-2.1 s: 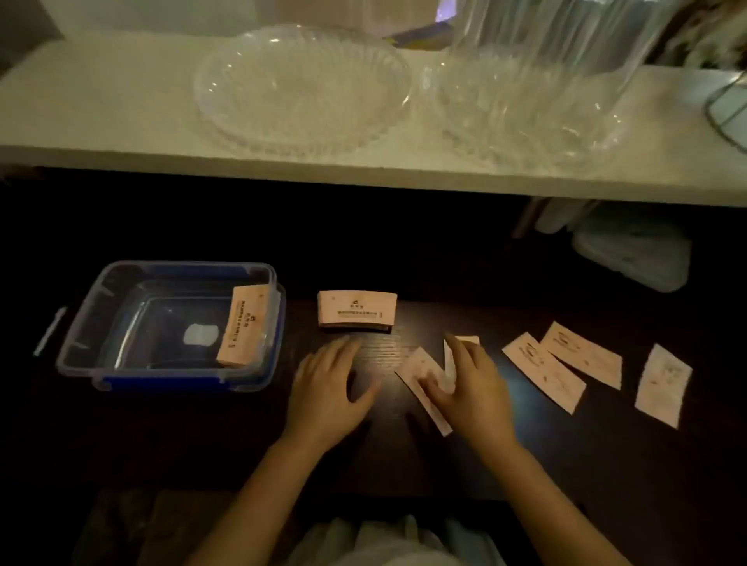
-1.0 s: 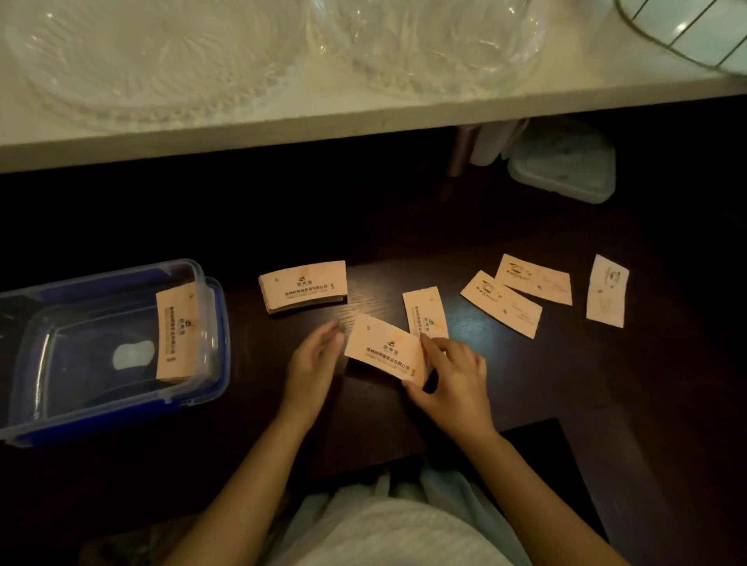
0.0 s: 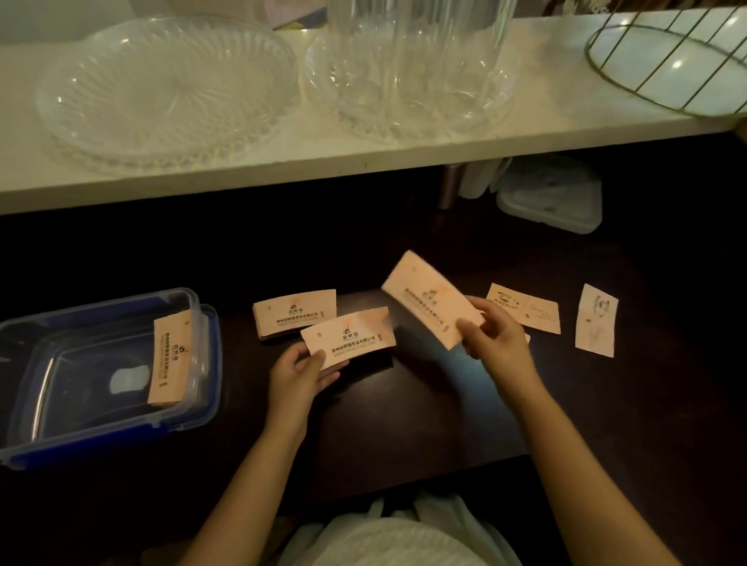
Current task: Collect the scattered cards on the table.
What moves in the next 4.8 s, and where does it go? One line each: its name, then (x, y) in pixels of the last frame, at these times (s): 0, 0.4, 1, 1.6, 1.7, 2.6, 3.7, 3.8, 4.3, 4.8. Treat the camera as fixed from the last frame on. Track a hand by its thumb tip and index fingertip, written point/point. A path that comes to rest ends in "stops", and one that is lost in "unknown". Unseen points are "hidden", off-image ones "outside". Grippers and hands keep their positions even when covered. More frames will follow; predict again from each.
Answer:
peach printed card: (348, 335) (377, 318) (361, 336) (382, 340) (390, 336) hidden hidden hidden hidden hidden
peach printed card: (432, 299) (433, 318) (407, 316) (432, 319) (438, 319) hidden hidden hidden hidden hidden
peach printed card: (500, 334) (500, 334) (464, 334) (487, 297) (464, 309) (411, 342) hidden hidden hidden hidden
peach printed card: (525, 308) (525, 308) (525, 308) (525, 308) (525, 308) (515, 308) (462, 337) (456, 334) (453, 331) (442, 326)
peach printed card: (596, 320) (596, 320) (596, 320) (596, 320) (596, 320) (596, 320) (596, 320) (596, 320) (591, 317) (580, 281)
left hand: (322, 350)/(323, 338) (378, 326)/(378, 310) (372, 336)/(363, 324) (396, 338)/(388, 323) (405, 335)/(399, 319) (413, 343)/(395, 331) (432, 342)/(426, 329) (427, 342)/(420, 329) (429, 341)/(422, 329) (420, 340)/(410, 329)
right hand: (461, 319)/(458, 298) (463, 320)/(458, 296) (504, 354)/(518, 317) (554, 311)/(553, 297) (538, 309)/(530, 300) (548, 328)/(546, 298) (500, 337)/(498, 317) (528, 333)/(528, 306) (592, 344)/(590, 306) (615, 281)/(614, 276)

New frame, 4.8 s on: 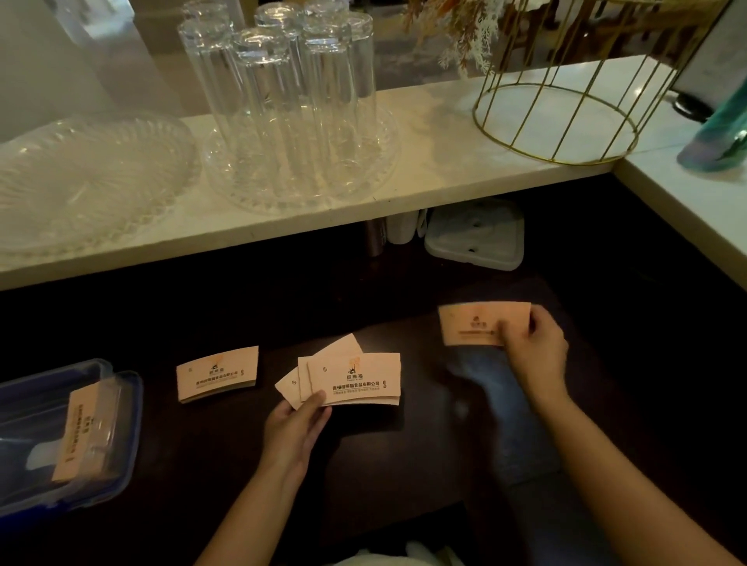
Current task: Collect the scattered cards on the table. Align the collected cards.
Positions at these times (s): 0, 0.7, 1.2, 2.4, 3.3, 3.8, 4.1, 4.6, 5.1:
peach printed card: (484, 323) (311, 390) (222, 372) (218, 386) hidden hidden hidden hidden hidden
stack of peach cards: (217, 372) (217, 372) (217, 372) (248, 384) (299, 406) (306, 420) (308, 421) (284, 385) (274, 406)
left hand: (324, 395)/(315, 384) (280, 404)/(284, 389) (198, 384)/(200, 378) (224, 411)/(196, 381) (269, 446)/(248, 396) (279, 458)/(262, 415) (283, 459)/(267, 423) (265, 397)/(263, 384) (250, 405)/(254, 397)
right hand: (507, 324)/(508, 318) (347, 384)/(348, 365) (259, 364)/(265, 352) (264, 383)/(262, 318) (327, 414)/(315, 368) (339, 425)/(332, 379) (337, 425)/(322, 388) (291, 424)/(295, 411) (269, 400)/(269, 388)

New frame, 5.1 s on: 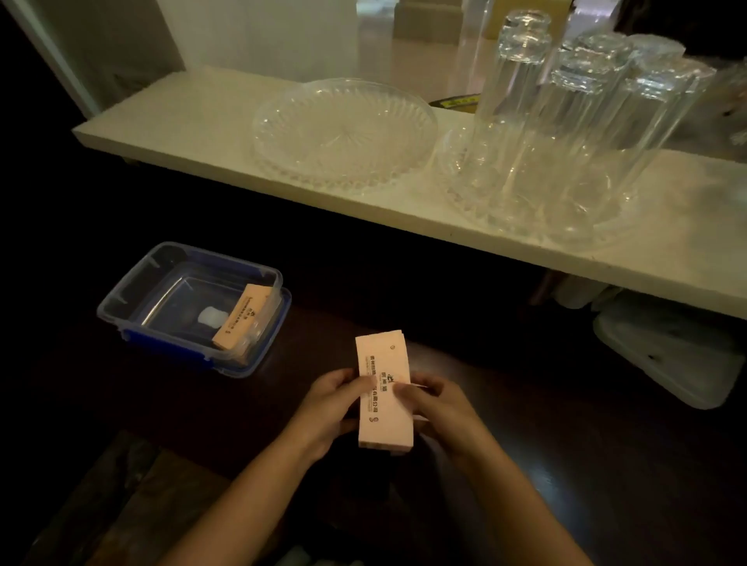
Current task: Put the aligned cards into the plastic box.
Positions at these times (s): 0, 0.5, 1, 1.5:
stack of peach cards: (384, 390) (293, 344) (173, 282) (205, 304)
left hand: (374, 379)/(379, 374) (291, 344)/(292, 330) (175, 281)/(184, 277) (211, 304)/(219, 302)
right hand: (393, 386)/(394, 375) (306, 344)/(314, 332) (216, 309)/(233, 304) (224, 326)/(241, 331)

